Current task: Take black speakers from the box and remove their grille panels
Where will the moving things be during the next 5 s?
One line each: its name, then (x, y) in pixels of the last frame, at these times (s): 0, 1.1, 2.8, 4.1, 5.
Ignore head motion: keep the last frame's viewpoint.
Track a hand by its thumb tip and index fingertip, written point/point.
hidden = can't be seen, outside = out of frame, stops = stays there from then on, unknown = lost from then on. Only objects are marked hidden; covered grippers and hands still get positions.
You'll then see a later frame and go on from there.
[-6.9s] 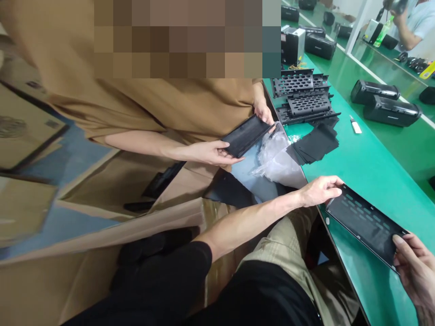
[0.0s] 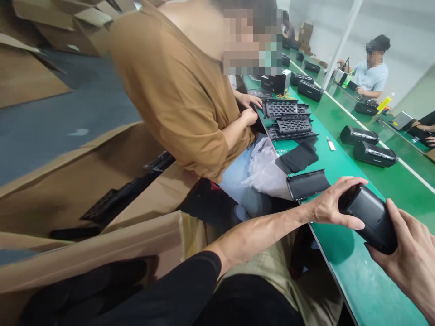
black portable speaker: (370, 217) (384, 241) hidden hidden hidden
black mesh-lined grille panel: (308, 185) (308, 185) (317, 195) (325, 226) (325, 225)
left hand: (365, 238)/(369, 184) (364, 206)/(357, 194) (298, 185)/(299, 189) (305, 204)/(307, 203) (307, 203)/(306, 202)
right hand: (375, 239)/(392, 203) (414, 258)/(407, 243) (355, 195)/(351, 198) (345, 228)/(350, 229) (342, 225)/(348, 228)

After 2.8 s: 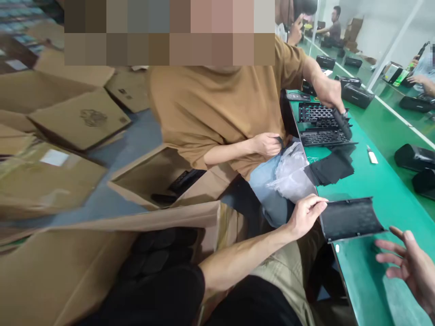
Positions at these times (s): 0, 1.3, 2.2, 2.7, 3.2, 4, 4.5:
black mesh-lined grille panel: (350, 219) (355, 259) (356, 258) (352, 255) (353, 255) (354, 250) (355, 250)
left hand: (328, 203)/(329, 205) (335, 228)/(336, 223) (336, 226)/(335, 222) (336, 225)/(335, 220) (335, 224)/(337, 219) (335, 221)/(337, 217) (334, 220)/(336, 216)
right hand: (405, 232)/(396, 230) (384, 273)/(390, 273) (380, 268)/(387, 270) (379, 266)/(387, 270) (380, 271)/(390, 273) (381, 281)/(389, 263) (389, 267)/(391, 263)

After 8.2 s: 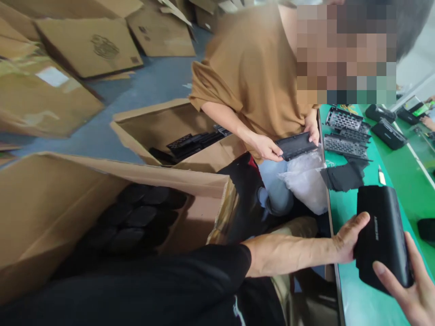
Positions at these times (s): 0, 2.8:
black portable speaker: (382, 237) outside
left hand: (366, 216)/(378, 227) (398, 315)/(411, 252)
right hand: (377, 266)/(408, 242) outside

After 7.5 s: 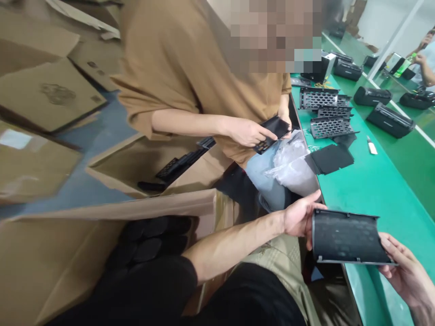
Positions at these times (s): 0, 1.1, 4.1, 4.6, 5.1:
black mesh-lined grille panel: (348, 238) (322, 226) hidden hidden hidden
black portable speaker: hidden outside (433, 251) outside (410, 257)
left hand: (322, 193)/(326, 219) (321, 194)/(349, 240) (396, 224)/(415, 171) (385, 208)/(399, 216) (403, 275)/(413, 202)
right hand: (378, 238)/(370, 240) outside outside outside (408, 282)/outside

